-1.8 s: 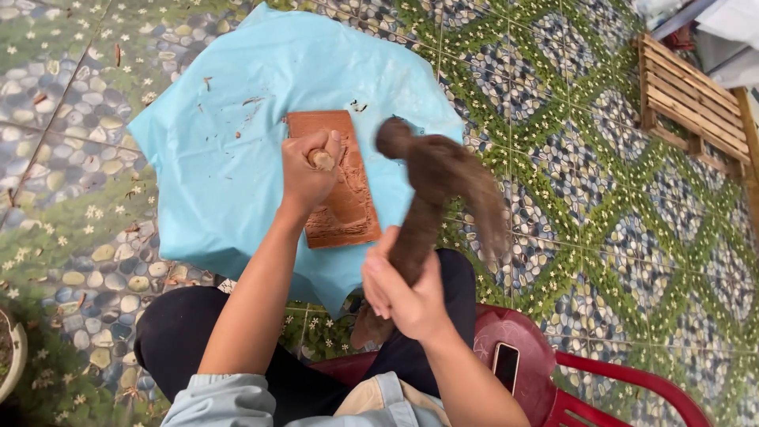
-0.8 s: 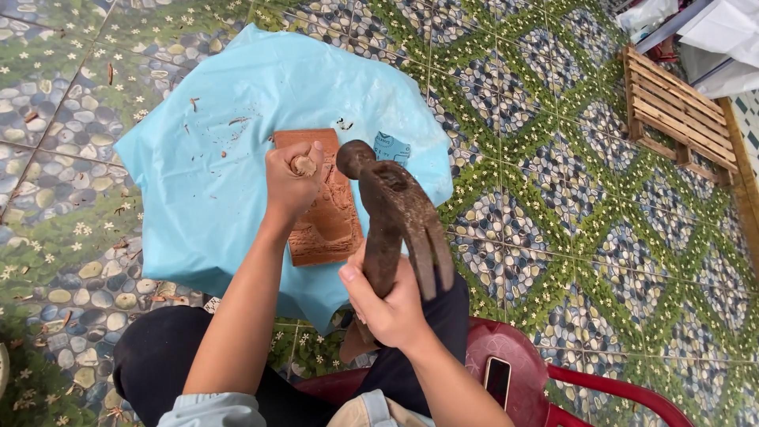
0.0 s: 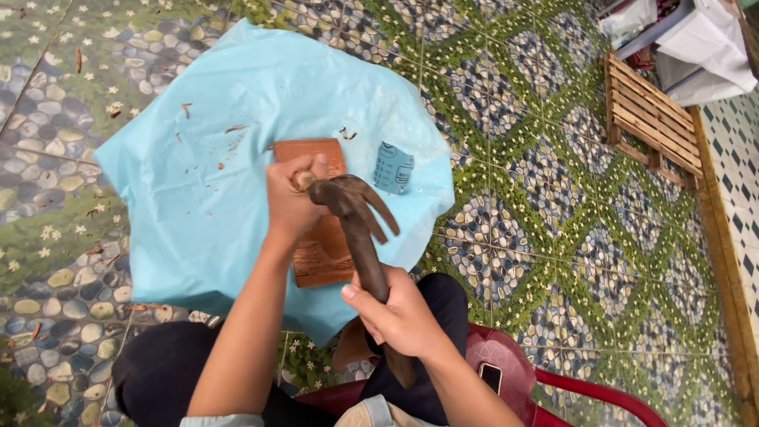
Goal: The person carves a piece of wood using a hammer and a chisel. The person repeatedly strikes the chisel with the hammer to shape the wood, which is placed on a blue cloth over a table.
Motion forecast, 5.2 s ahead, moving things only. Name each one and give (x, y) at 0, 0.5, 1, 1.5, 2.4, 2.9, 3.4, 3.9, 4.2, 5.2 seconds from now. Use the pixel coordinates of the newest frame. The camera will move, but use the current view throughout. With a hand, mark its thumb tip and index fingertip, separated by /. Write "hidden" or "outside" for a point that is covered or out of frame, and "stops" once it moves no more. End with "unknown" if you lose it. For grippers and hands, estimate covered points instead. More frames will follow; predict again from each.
claw hammer with dark wooden handle: (364, 253) (404, 230) (388, 250) (468, 331) (438, 313) (443, 323) (440, 318) (451, 327) stops
chisel with wooden handle: (302, 183) (317, 185) (321, 186) (264, 334) (221, 350) (240, 351) (255, 371) (227, 208) (250, 193) (310, 195)
left hand: (321, 150)/(300, 190) (334, 162)/(314, 190) (339, 161)/(315, 198) (295, 274)/(267, 328) (245, 332)/(235, 356) (269, 338)/(259, 342) (289, 363)/(271, 360) (270, 175)/(230, 215) (266, 157)/(249, 201) (316, 159)/(302, 200)
right hand: (344, 287)/(362, 315) (353, 266)/(366, 289) (361, 280)/(380, 326) (437, 343)/(448, 364) (427, 290)/(435, 314) (435, 299)/(441, 320) (433, 297)/(436, 314) (431, 329)/(437, 339) (436, 316)/(435, 318) (425, 327)/(431, 343)

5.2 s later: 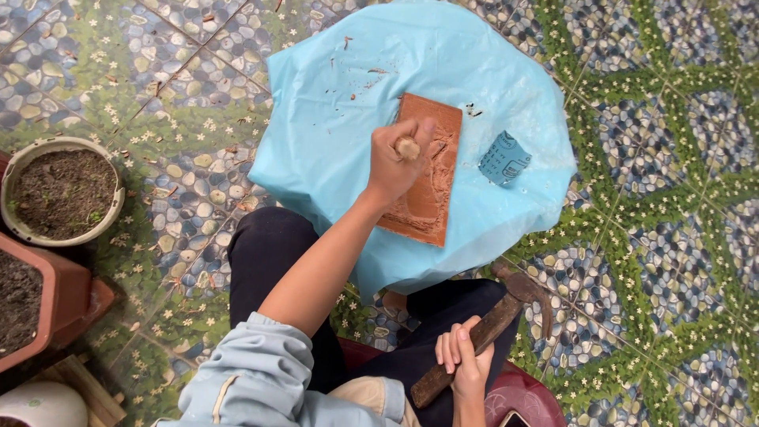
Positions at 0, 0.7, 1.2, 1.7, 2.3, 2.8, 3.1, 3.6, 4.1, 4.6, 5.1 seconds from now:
claw hammer with dark wooden handle: (484, 332) (537, 255) (497, 230) (499, 230) (495, 225) (509, 219) (509, 221) (486, 237) (484, 245) (492, 260) (514, 266)
chisel with wooden handle: (407, 149) (429, 145) (430, 142) (435, 143) (436, 140) (438, 143) (441, 144) (436, 148) (407, 146) (414, 170) (421, 179)
left hand: (425, 118)/(398, 152) (446, 124)/(424, 158) (452, 120)/(421, 148) (457, 121)/(425, 154) (455, 122)/(421, 149) (458, 123)/(430, 154) (459, 123)/(434, 155) (459, 127)/(427, 159) (430, 126)/(411, 160) (426, 144)/(405, 175) (444, 156)/(420, 185)
right hand: (460, 325)/(460, 342) (464, 267)/(465, 292) (449, 240)/(459, 278) (465, 245)/(459, 280) (455, 234)/(456, 267) (455, 232)/(459, 269) (459, 232)/(465, 270) (448, 240)/(452, 274) (442, 250)/(445, 306) (449, 264)/(451, 300) (454, 278)/(459, 304)

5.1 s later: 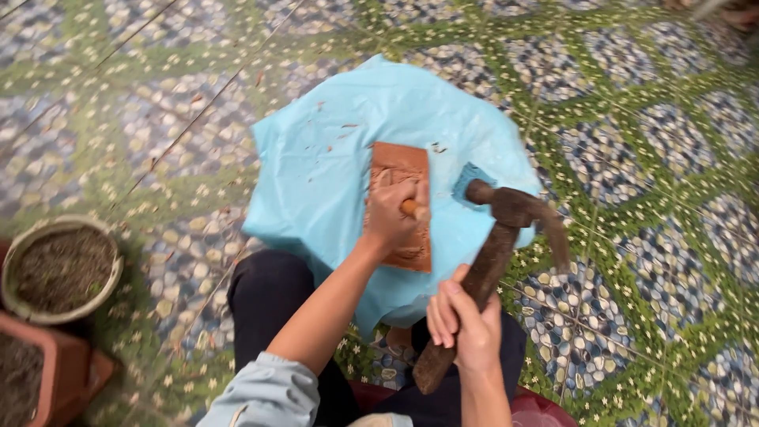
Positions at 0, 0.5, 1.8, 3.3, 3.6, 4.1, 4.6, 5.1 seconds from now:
claw hammer with dark wooden handle: (489, 267) (496, 264) (501, 320) hidden hidden (505, 262) (479, 237) (476, 228)
chisel with wooden handle: (403, 204) (420, 208) (422, 194) (420, 181) (419, 176) (413, 191) (422, 204) (436, 212)
left hand: (420, 182)/(403, 210) (448, 198)/(435, 217) (432, 189)/(428, 198) (441, 177)/(434, 194) (435, 179)/(427, 192) (431, 173)/(418, 199) (443, 195)/(430, 213) (454, 224)/(448, 219)
right hand: (438, 284)/(446, 307) (459, 275)/(462, 298) (465, 296)/(467, 319) unknown

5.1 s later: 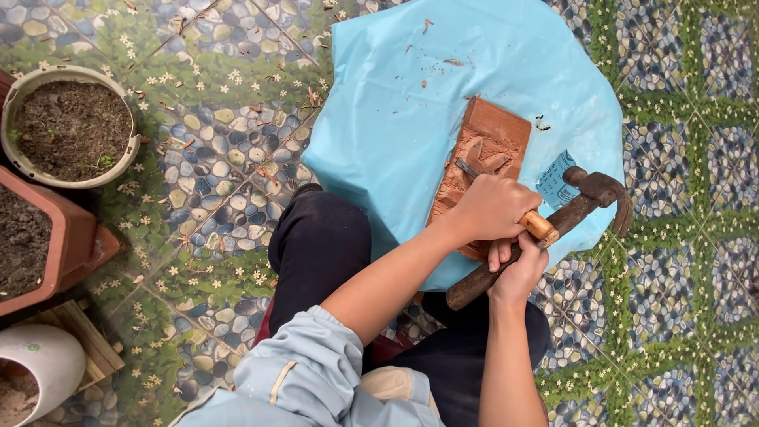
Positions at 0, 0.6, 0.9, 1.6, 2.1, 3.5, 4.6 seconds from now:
claw hammer with dark wooden handle: (548, 232) (553, 244) (549, 247) (543, 237) (598, 284) (586, 253) (625, 274)
chisel with wooden handle: (509, 202) (511, 204) (504, 194) (524, 181) (521, 167) (536, 175) (527, 166)
left hand: (525, 220)/(520, 213) (523, 220)/(522, 217) (514, 210)/(515, 207) (545, 189)/(536, 189) (534, 168)/(533, 176) (550, 184)/(548, 180) (542, 176)/(539, 177)
right hand: (523, 233)/(513, 246) (519, 233)/(537, 220) (522, 235)/(529, 235) (522, 233)/(539, 219) (528, 275)/(528, 301) (536, 258)/(537, 276) (607, 257)/(589, 283)

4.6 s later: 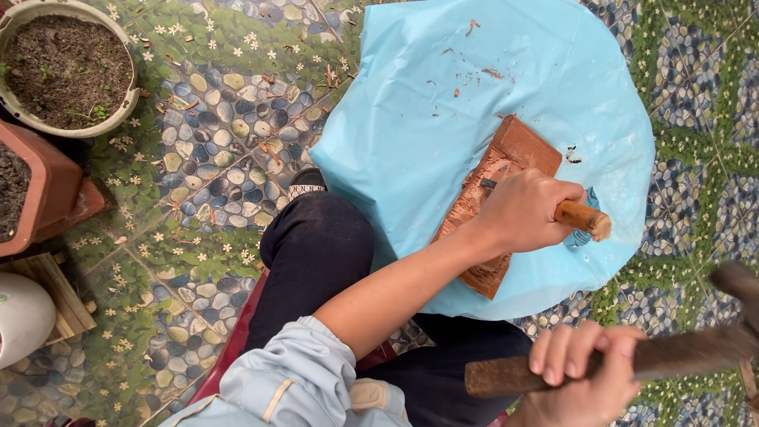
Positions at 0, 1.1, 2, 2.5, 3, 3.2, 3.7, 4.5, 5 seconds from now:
claw hammer with dark wooden handle: (640, 359) (651, 407) (655, 366) (646, 375) (607, 352) (593, 343) (604, 322) (541, 273) (542, 268)
chisel with wooden handle: (548, 206) (548, 211) (551, 204) (546, 203) (541, 207) (542, 208) (539, 207) (536, 219) (544, 195)
left hand: (562, 220)/(559, 221) (566, 224)/(560, 227) (566, 221)/(563, 224) (562, 223)/(558, 223) (559, 220)/(550, 224) (560, 222)/(550, 223) (561, 216)/(547, 222) (553, 235)/(548, 231) (574, 210)/(561, 211)
right hand: (623, 334)/(599, 361) (593, 377)/(580, 401) (536, 357)/(534, 362) (565, 341)/(569, 363) unknown

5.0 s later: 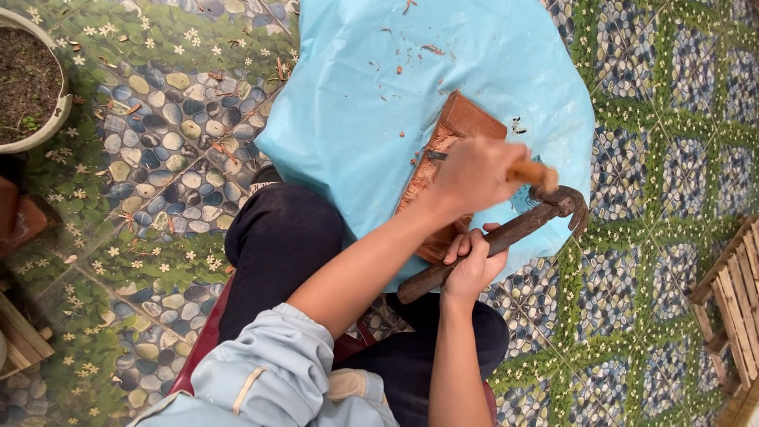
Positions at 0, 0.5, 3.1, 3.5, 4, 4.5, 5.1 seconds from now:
claw hammer with dark wooden handle: (500, 238) (498, 240) (506, 377) (531, 285) (594, 335) (521, 366) (519, 286)
chisel with wooden handle: (493, 167) (427, 114) (497, 173) (496, 173) (494, 175) (494, 177) (490, 189)
left hand: (522, 178)/(510, 180) (458, 89)/(437, 134) (513, 181)/(507, 186) (510, 185)/(505, 188) (506, 185)/(499, 191) (508, 189)/(507, 193) (500, 198)/(495, 204)
right hand: (478, 233)/(487, 227) (475, 232)/(486, 228) (519, 290)/(523, 324) (505, 298)/(499, 313) (529, 308)/(527, 332) (599, 363)/(597, 387) (493, 276)/(486, 290)

